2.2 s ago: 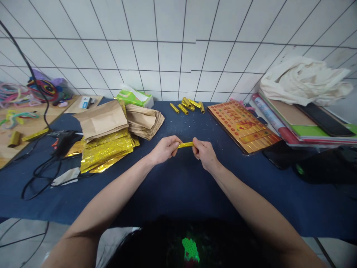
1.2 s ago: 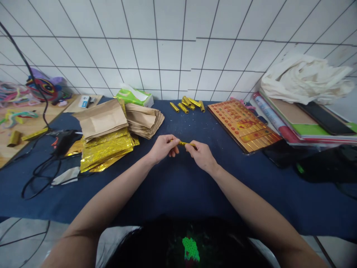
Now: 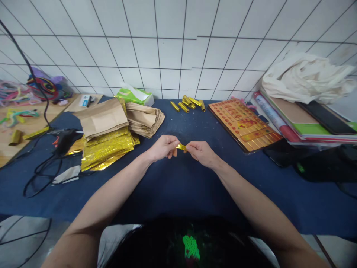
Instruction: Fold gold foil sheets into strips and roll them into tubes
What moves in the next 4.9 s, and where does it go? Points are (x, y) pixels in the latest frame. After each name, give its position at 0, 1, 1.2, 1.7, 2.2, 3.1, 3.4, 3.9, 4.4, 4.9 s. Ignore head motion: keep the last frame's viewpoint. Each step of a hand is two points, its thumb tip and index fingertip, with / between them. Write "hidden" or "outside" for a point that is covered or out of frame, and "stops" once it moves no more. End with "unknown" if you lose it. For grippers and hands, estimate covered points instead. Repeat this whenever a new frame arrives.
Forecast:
folded gold foil strip: (181, 147) (181, 141) (182, 140) (183, 148) (181, 143) (187, 144) (187, 148) (183, 156) (190, 156) (181, 132)
left hand: (183, 142)/(179, 150) (178, 136)/(173, 141) (177, 137)/(176, 139) (182, 147)/(182, 148) (177, 139)/(174, 141) (189, 148)/(185, 150) (190, 149)/(187, 154) (187, 154)/(187, 141) (187, 153)/(188, 146) (176, 133)/(172, 134)
right hand: (185, 147)/(186, 154) (189, 143)/(189, 149) (189, 142)/(187, 147) (183, 149)/(187, 156) (187, 146)/(189, 153) (193, 136)/(195, 138) (193, 139)/(193, 139) (188, 148)/(189, 148) (190, 143)/(192, 145) (190, 141)/(193, 137)

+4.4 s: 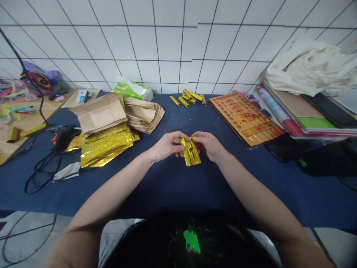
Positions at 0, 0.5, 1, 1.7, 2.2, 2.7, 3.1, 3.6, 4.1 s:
folded gold foil strip: (191, 152) (181, 127) (185, 131) (187, 139) (186, 154) stops
left hand: (188, 149)/(189, 142) (177, 128)/(173, 129) (176, 129)/(172, 130) (182, 140)/(185, 137) (190, 147)/(190, 141) (187, 152)/(190, 142) (187, 154)/(190, 142) (183, 154)/(191, 141) (182, 153)/(193, 142)
right hand: (191, 138)/(192, 140) (191, 136)/(194, 133) (194, 133)/(194, 136) (194, 134)/(194, 137) (190, 142)/(192, 145) stops

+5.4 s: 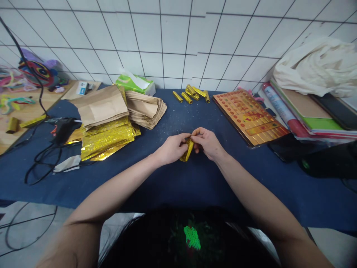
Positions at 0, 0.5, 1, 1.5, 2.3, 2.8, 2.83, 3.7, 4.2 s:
folded gold foil strip: (188, 150) (189, 149) (188, 147) (191, 147) (190, 147) (190, 146) (190, 146) (185, 140) (183, 137)
left hand: (186, 146)/(196, 140) (187, 155)/(200, 139) (185, 152)/(193, 136) (186, 155)/(197, 133) (187, 154)/(196, 135) (188, 153)/(198, 144) (187, 153)/(197, 144) (183, 147)/(191, 138) (183, 145)/(189, 135)
right hand: (190, 138)/(193, 136) (191, 136)/(194, 136) (187, 137)/(190, 135) (187, 141)/(188, 137) (189, 138)/(188, 136) (188, 136)/(188, 135) (188, 137)/(188, 135) (189, 139)/(184, 133) (189, 141)/(183, 134)

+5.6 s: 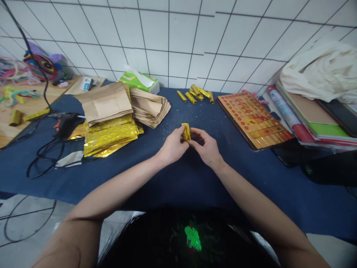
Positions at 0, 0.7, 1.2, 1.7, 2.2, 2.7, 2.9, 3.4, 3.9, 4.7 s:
folded gold foil strip: (187, 133) (194, 136) (195, 135) (195, 135) (195, 135) (195, 134) (195, 135) (195, 133) (195, 134) (190, 136)
left hand: (186, 144)/(191, 129) (189, 148)/(201, 132) (192, 142)/(199, 133) (190, 140)/(195, 131) (189, 138)/(193, 134) (191, 137)/(191, 129) (189, 137)/(190, 130) (188, 134)/(184, 125) (190, 132)/(188, 131) (186, 134)/(184, 136)
right hand: (188, 141)/(189, 129) (194, 137)/(197, 121) (195, 136)/(198, 123) (199, 131)/(203, 132) (200, 132)/(200, 129) (201, 132)/(201, 130) (198, 134)/(199, 131) (196, 136)/(198, 130) (195, 138)/(196, 132) (194, 141)/(187, 134)

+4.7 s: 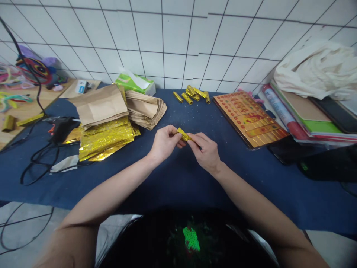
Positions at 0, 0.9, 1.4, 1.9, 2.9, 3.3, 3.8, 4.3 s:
folded gold foil strip: (186, 137) (188, 138) (189, 138) (188, 139) (189, 134) (189, 136) (187, 130) (187, 131)
left hand: (182, 135)/(181, 137) (182, 134)/(182, 133) (189, 133)/(186, 135) (189, 132)/(186, 133) (186, 132)/(184, 129) (191, 139)/(188, 135) (184, 130)/(181, 128) (185, 132)/(182, 129)
right hand: (190, 142)/(184, 135) (187, 141)/(184, 134) (193, 137)/(188, 138) (192, 138)/(188, 137) (197, 135)/(194, 133) (190, 141)/(189, 135) (201, 130)/(202, 129) (194, 134)/(193, 138)

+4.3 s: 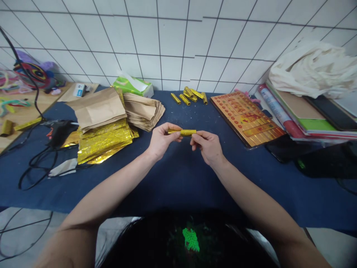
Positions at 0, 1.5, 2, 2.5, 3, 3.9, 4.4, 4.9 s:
left hand: (183, 133)/(180, 130) (177, 126)/(173, 131) (177, 127)/(173, 130) (177, 127)/(172, 130) (175, 128)/(174, 127) (186, 138)/(184, 134) (186, 138)/(184, 135) (181, 134)/(180, 133)
right hand: (192, 135)/(191, 139) (194, 134)/(195, 133) (197, 131)/(196, 134) (196, 132)/(195, 133) (196, 132)/(197, 132) (188, 138)/(188, 134) (189, 138)/(189, 133) (192, 135)/(192, 131)

